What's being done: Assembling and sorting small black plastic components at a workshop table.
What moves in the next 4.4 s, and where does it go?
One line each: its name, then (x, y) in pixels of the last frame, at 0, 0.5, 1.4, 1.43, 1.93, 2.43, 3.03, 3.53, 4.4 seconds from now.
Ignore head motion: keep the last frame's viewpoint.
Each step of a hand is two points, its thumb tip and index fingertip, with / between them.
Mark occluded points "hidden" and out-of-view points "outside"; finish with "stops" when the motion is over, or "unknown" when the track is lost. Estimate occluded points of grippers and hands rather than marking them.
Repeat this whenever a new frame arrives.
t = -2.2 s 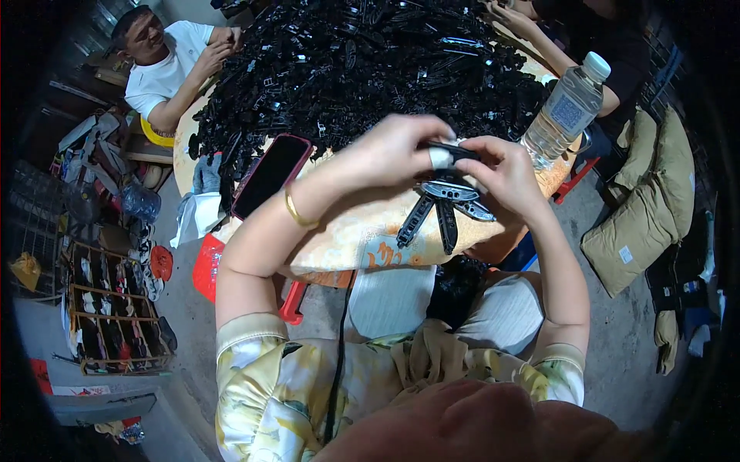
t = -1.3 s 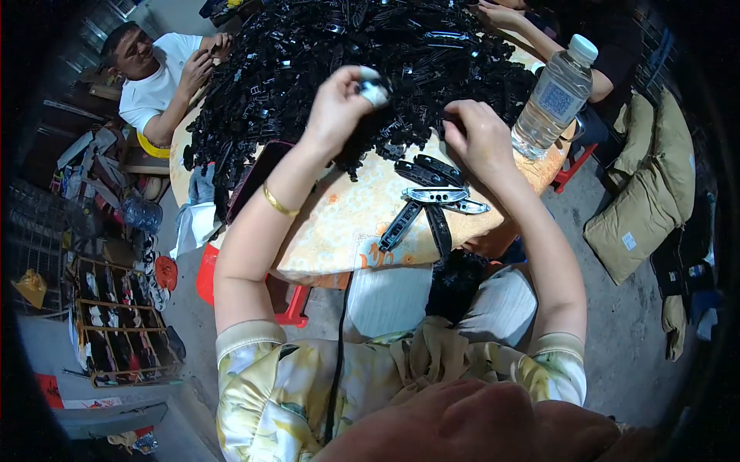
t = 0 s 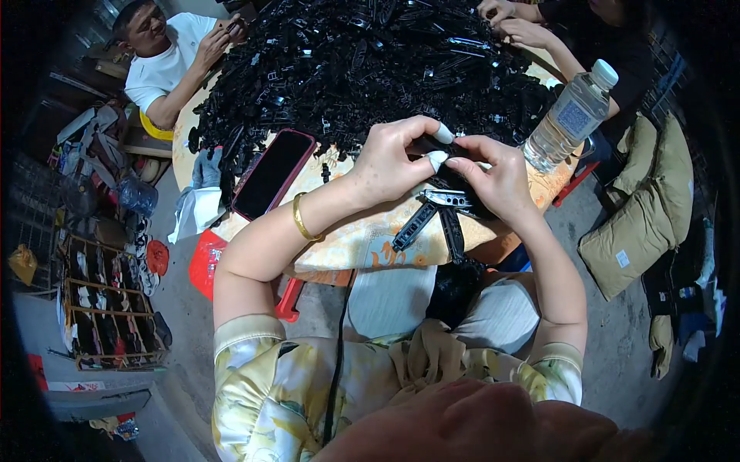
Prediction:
bunch of black plastic pieces: (439, 214) (439, 214) (439, 214) (439, 214) (439, 214) (439, 214) (439, 214) (440, 211) (498, 269)
oblong black plastic shell: (442, 147) (460, 166) (460, 166) (460, 166) hidden hidden hidden hidden hidden
oblong black plastic shell: hidden hidden (424, 118) (426, 121) (432, 134) (431, 157) (436, 153) (429, 170) hidden
left hand: (438, 157)/(446, 132) (341, 72)/(323, 63) (439, 138)/(435, 111) (441, 143)/(436, 114) (445, 152)/(441, 120) (435, 135)/(448, 143) (436, 170)/(442, 148) (411, 197)/(411, 158) (470, 280)/(505, 243)
right hand: (452, 163)/(456, 141) (466, 150)/(470, 142) (465, 142)/(471, 135) (464, 142)/(470, 136) (461, 159)/(458, 148) (464, 166)/(456, 154) (455, 167)/(455, 144) (456, 191)/(456, 149) (499, 291)/(511, 242)

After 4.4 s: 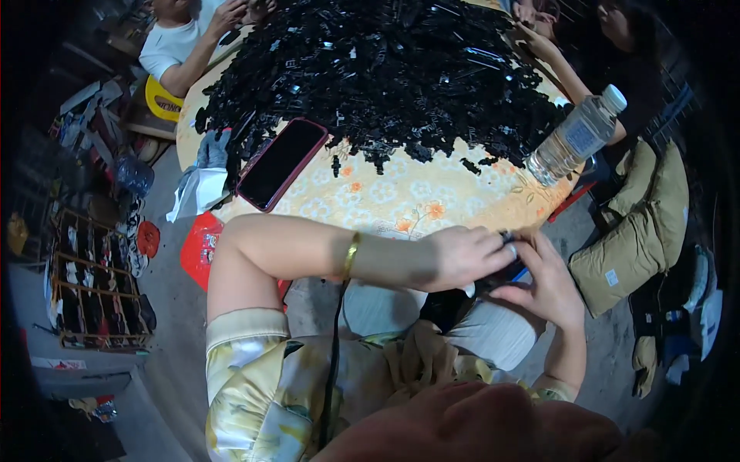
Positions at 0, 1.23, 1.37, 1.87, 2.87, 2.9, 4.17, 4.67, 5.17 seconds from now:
oblong black plastic shell: hidden hidden hidden hidden (462, 156) (463, 154) (442, 189) (453, 179) (458, 195)
left hand: (470, 283)/(508, 249) (428, 28)/(415, 21) (433, 39)/(422, 31) (438, 80)/(430, 65) (457, 168)/(464, 142) (459, 167)/(464, 140) (454, 167)/(463, 178) (448, 196)/(462, 178) (444, 210)/(460, 192)
right hand: (498, 295)/(514, 248) (452, 190)/(458, 154) (448, 186)/(456, 145) (453, 169)/(459, 157) (487, 159)/(491, 143) (484, 162)/(489, 147) (474, 196)/(466, 181) (471, 192)/(477, 163) (471, 211)/(479, 191)

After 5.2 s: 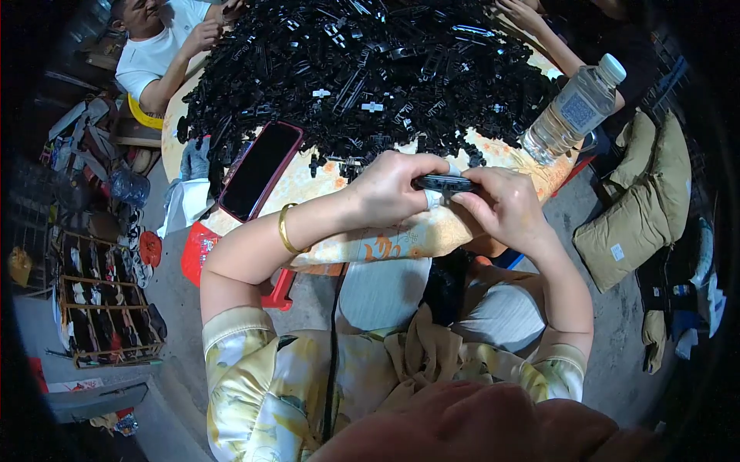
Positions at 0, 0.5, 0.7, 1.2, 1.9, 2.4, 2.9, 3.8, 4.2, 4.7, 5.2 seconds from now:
oblong black plastic shell: (445, 182) (452, 183) (451, 181) (453, 217) stops
oblong black plastic shell: hidden hidden hidden (350, 79) (451, 173) (455, 166) (456, 166) (450, 171) (438, 203) stops
oblong black plastic shell: hidden hidden hidden hidden hidden hidden hidden hidden hidden (418, 93) (441, 154)
small cross-shaped black clip: hidden hidden hidden hidden (469, 135) (478, 145) (457, 153) hidden hidden hidden hidden
left hand: (432, 200)/(447, 179) (436, 184)/(450, 166) (436, 190)/(453, 167) (347, 92)/(342, 69) (441, 183)/(445, 157) (439, 170)/(441, 149) (442, 169)/(442, 150) (448, 178)/(444, 152) (403, 79)/(399, 49) (420, 105)/(418, 83) (443, 171)/(449, 152)
right hand: (460, 199)/(467, 176) (472, 167)/(456, 176) (461, 190)/(456, 181) (479, 154)/(487, 140) (480, 145)/(486, 137) (495, 147)/(498, 142) (464, 164)/(474, 151) (458, 184)/(458, 159) (465, 174)/(475, 157) (488, 166)/(488, 155) (462, 170)/(469, 156)

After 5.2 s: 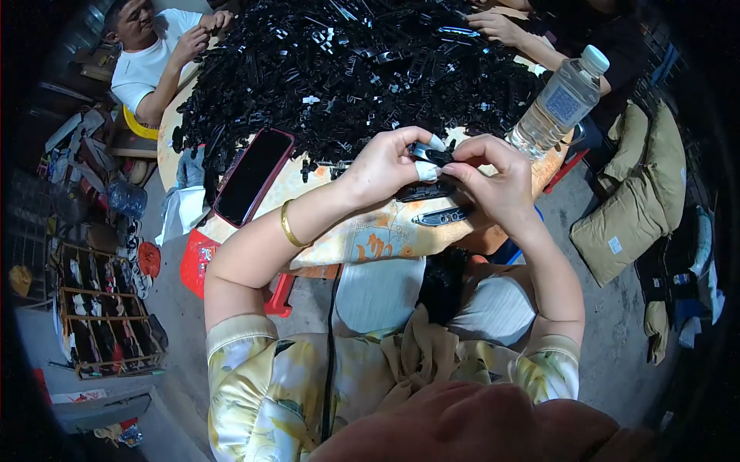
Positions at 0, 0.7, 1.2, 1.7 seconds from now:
oblong black plastic shell: (431, 155) (435, 156) (434, 192) (436, 195)
left hand: (433, 171)/(439, 152) (431, 168)/(435, 146) (380, 88)/(352, 62) (368, 86)/(356, 63)
right hand: (451, 169)/(458, 155) (446, 173)/(447, 150) (449, 187)/(447, 177) (471, 149)/(469, 134)

